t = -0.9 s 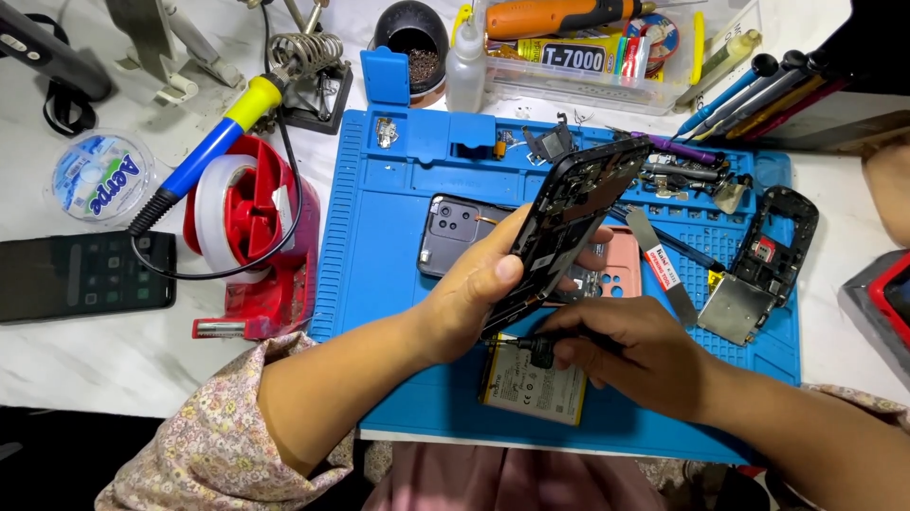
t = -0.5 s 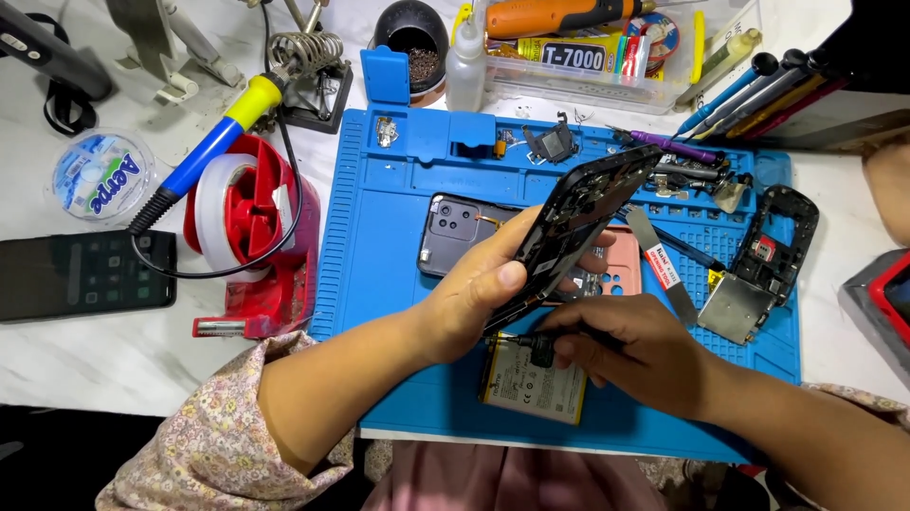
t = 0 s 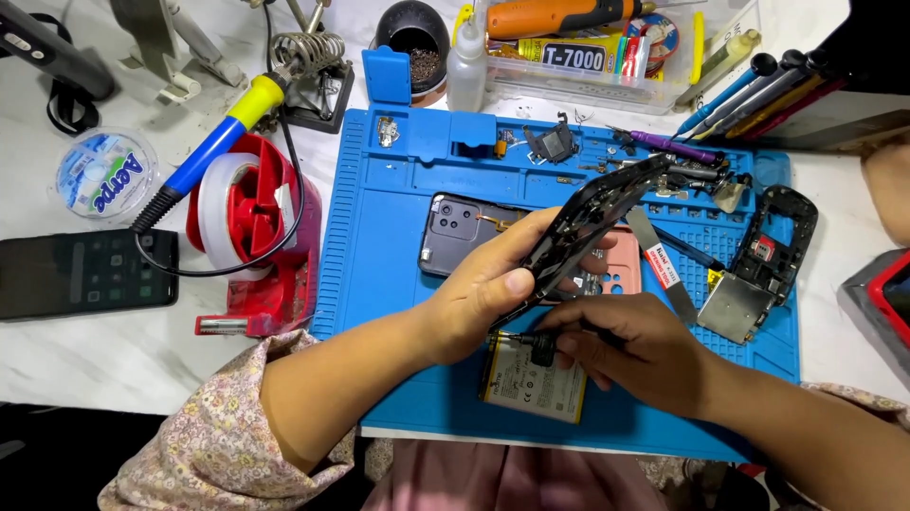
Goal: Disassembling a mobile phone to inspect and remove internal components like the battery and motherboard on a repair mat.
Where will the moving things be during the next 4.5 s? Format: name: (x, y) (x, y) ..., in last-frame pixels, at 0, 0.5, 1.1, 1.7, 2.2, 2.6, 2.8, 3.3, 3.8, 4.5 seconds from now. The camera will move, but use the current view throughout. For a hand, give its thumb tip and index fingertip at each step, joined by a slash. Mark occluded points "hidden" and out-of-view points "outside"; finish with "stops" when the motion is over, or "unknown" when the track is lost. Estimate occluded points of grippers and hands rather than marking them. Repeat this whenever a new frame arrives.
opened black phone chassis: (576, 238) (533, 220) (521, 219) (534, 229) (532, 224) (545, 221) (546, 222) (515, 212) (499, 201) (503, 202)
black precision screwdriver: (557, 336) (560, 336) (547, 331) (560, 347) (561, 345) (558, 348) (557, 349) (566, 354) (566, 344) (566, 339)
left hand: (527, 281)/(591, 216) (498, 220)/(564, 195) (496, 214)/(554, 202) (519, 245)/(555, 197) (507, 236)/(550, 193) (525, 258)/(563, 192) (518, 259)/(564, 196) (486, 224)/(541, 177) (475, 224)/(516, 163) (480, 224)/(522, 167)
right hand: (571, 341)/(543, 335) (563, 353)/(552, 323) (561, 345)/(552, 322) (557, 363)/(501, 334) (563, 348)/(497, 319) (550, 354)/(495, 331) (554, 351)/(493, 338) (555, 345)/(524, 329) (566, 355)/(544, 338) (567, 351)/(546, 334)

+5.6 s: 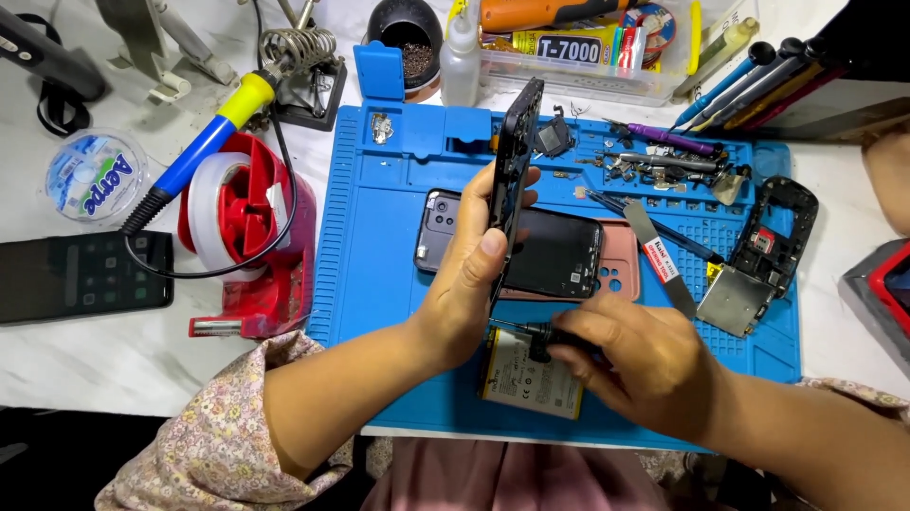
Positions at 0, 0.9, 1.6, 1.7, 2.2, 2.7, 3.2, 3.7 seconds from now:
left hand: (500, 237)/(522, 161) (505, 243)/(528, 162) (508, 248)/(529, 164) (508, 250)/(528, 165) (507, 251)/(532, 166) (511, 254)/(535, 169) (507, 246)/(531, 169) (511, 256)/(536, 169)
right hand: (562, 350)/(565, 321) (551, 364)/(577, 318) (554, 359)/(573, 332) (551, 358)/(572, 335) (553, 356)/(574, 338) (553, 356)/(568, 346) (550, 360)/(567, 331) (558, 363)/(559, 352)

